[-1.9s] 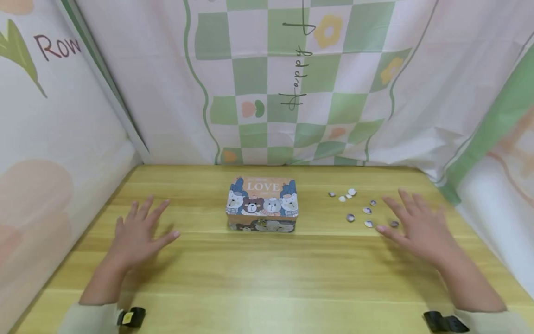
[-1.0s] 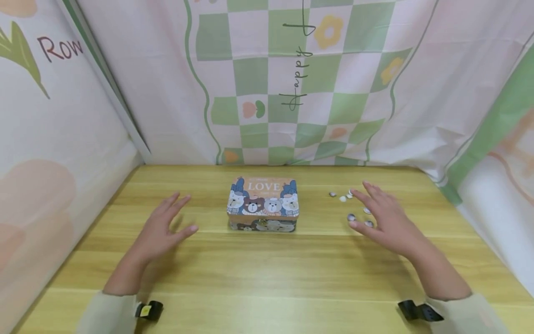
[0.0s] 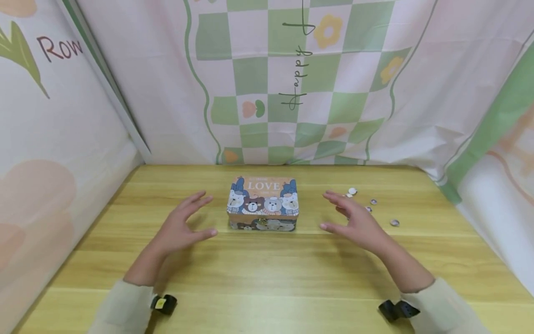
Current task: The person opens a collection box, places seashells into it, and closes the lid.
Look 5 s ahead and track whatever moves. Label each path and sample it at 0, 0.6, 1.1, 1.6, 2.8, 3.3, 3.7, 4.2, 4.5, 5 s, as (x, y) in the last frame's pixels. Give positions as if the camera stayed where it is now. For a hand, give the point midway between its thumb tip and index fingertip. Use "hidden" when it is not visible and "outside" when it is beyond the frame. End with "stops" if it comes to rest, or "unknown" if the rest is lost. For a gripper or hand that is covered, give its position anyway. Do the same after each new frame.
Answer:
left hand: (226, 214) (239, 214) (250, 217) (256, 224) (268, 230) (269, 229) (269, 227) (270, 226) (269, 224) (270, 220)
right hand: (333, 210) (318, 209) (313, 208) (307, 208) (303, 205) (303, 205) (303, 205) (303, 204) (303, 203) (302, 200)

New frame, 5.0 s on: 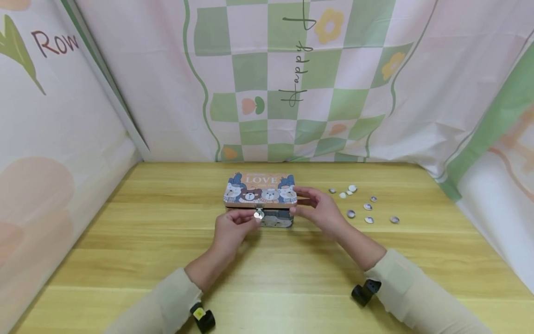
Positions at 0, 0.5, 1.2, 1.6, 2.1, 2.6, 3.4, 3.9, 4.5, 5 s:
left hand: (270, 217) (270, 211) (271, 199) (269, 194) (257, 186) (237, 176) (237, 170) (238, 168) stops
right hand: (302, 198) (304, 194) (304, 183) (304, 177) (304, 174) (304, 171) (304, 167) (307, 164) (305, 162) (304, 160)

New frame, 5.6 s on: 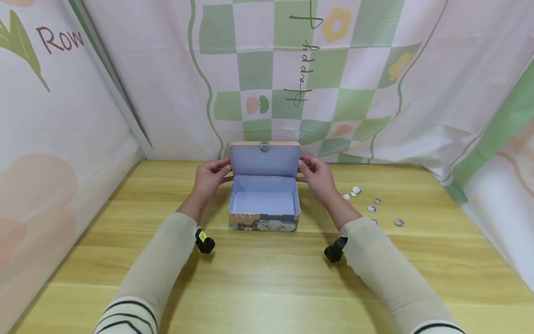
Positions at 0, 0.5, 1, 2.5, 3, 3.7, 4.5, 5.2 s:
left hand: (242, 163) (245, 169) (247, 173) (241, 180) (237, 185) (235, 195) (238, 206) (242, 204)
right hand: (309, 159) (307, 166) (306, 173) (314, 175) (319, 179) (333, 189) (362, 199) (389, 203)

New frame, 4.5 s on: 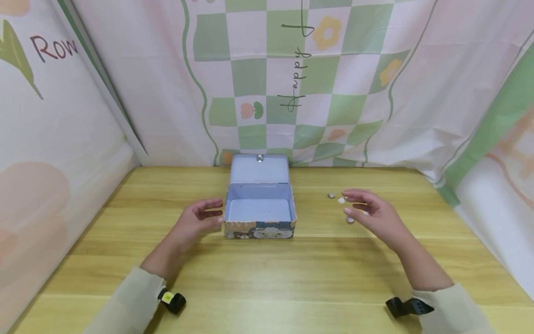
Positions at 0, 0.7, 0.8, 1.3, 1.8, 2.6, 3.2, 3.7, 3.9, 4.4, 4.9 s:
small purple-gray seashell: (394, 225) (394, 225) (394, 225) (394, 225) (394, 225) (394, 225) (394, 226) (387, 221) (383, 219) (375, 211) (365, 206)
right hand: (356, 202) (383, 205) (386, 206) (402, 209) (409, 214) (405, 223) (402, 226) (396, 222) (392, 218) (385, 211) (374, 207)

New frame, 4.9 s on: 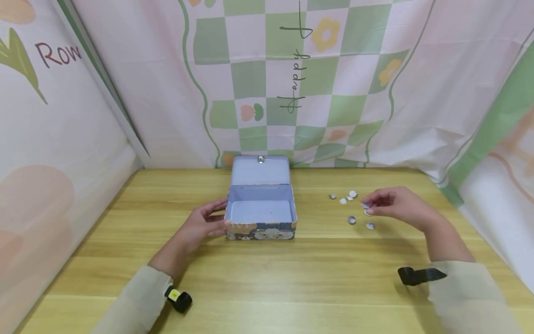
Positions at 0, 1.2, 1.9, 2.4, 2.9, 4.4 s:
small purple-gray seashell: (365, 206) (326, 196) (302, 190) (286, 185) (275, 185) (274, 208)
right hand: (375, 207) (337, 197) (312, 191) (297, 187) (286, 187) (289, 190)

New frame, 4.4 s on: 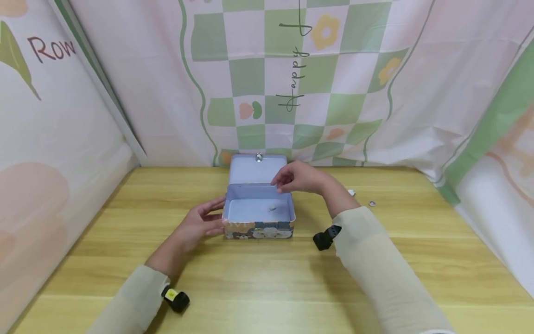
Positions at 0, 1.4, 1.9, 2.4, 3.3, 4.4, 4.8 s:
right hand: (287, 189) (311, 205) (325, 210) (340, 214) (371, 217) (377, 226) (377, 225)

